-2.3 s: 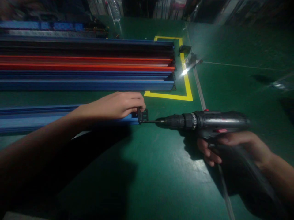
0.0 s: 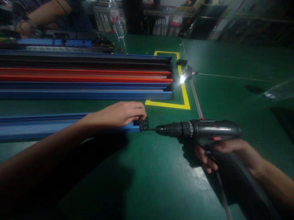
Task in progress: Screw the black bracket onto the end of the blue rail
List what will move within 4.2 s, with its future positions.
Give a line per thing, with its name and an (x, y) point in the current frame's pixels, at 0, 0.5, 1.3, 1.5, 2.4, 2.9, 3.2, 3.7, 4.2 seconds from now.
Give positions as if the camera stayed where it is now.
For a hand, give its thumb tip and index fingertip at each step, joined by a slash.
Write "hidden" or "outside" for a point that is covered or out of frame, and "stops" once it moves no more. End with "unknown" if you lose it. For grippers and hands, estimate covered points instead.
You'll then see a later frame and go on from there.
right hand: (219, 149)/(202, 152) (218, 147)/(201, 149) (217, 147)/(198, 144) (217, 148)/(200, 145) (216, 148)/(199, 146) (218, 147)/(202, 151) (218, 148)/(202, 152) stops

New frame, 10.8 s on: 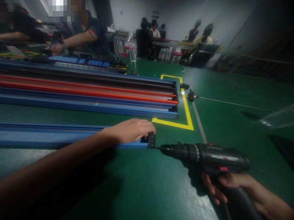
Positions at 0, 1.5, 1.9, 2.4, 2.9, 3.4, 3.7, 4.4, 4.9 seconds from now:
right hand: (224, 182)/(208, 181) (223, 181)/(207, 181) (224, 181)/(208, 181) (223, 180)/(207, 181) (225, 181)/(207, 178) (224, 179)/(206, 178) (224, 178)/(206, 179) (224, 178)/(207, 178) (223, 178)/(206, 175)

